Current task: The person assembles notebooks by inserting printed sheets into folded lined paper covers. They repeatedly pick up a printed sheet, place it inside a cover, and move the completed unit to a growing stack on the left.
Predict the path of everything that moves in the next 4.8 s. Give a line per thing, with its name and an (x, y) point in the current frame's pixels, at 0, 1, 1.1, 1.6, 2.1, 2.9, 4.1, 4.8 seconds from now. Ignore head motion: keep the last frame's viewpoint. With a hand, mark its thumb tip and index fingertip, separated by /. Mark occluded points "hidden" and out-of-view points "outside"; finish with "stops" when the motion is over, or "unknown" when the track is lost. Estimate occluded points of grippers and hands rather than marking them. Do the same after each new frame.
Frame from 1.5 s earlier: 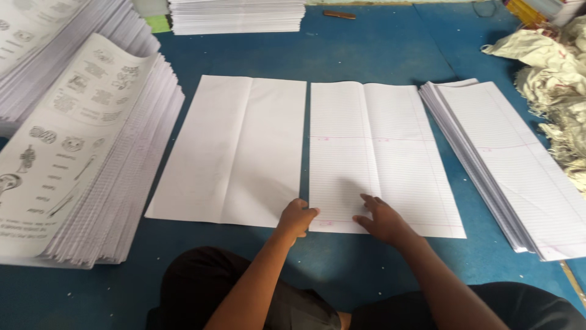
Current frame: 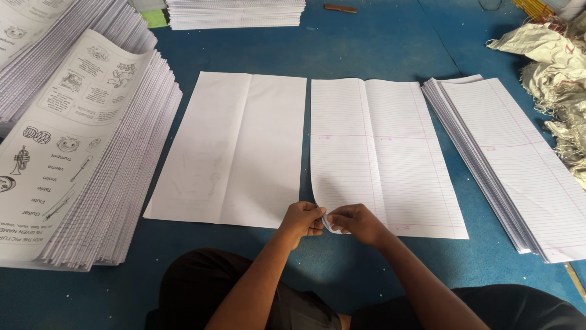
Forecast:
folded lined paper section: (520, 160) (520, 160) (520, 160) (520, 160) (520, 160) (520, 160) (510, 163) (499, 171)
left hand: (324, 208)/(321, 214) (331, 209)/(327, 211) (332, 210)/(328, 211) (317, 202)/(317, 205) (328, 194)/(325, 202) (315, 206)/(314, 214) (313, 207)/(308, 217) (312, 208)/(306, 219)
right hand: (330, 217)/(330, 219) (335, 214)/(335, 219) (335, 215)/(336, 219) (334, 217)/(341, 222) (326, 215)/(344, 221) (465, 181)/(476, 184) (493, 201)/(504, 204) (503, 204)/(539, 231)

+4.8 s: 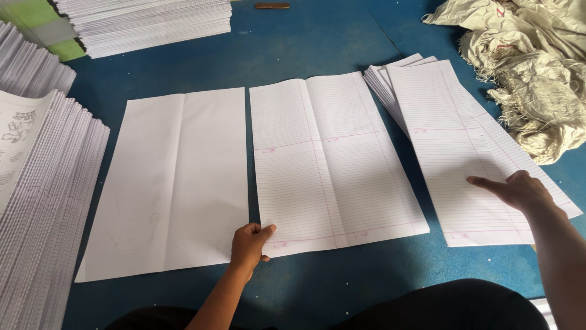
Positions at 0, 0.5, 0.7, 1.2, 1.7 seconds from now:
folded lined paper section: (454, 149) (453, 152) (456, 151) (431, 125) (367, 146)
right hand: (465, 181)/(504, 200) (459, 185)/(492, 189) (474, 174)/(494, 182) (466, 147)/(469, 138) (399, 156)/(411, 147)

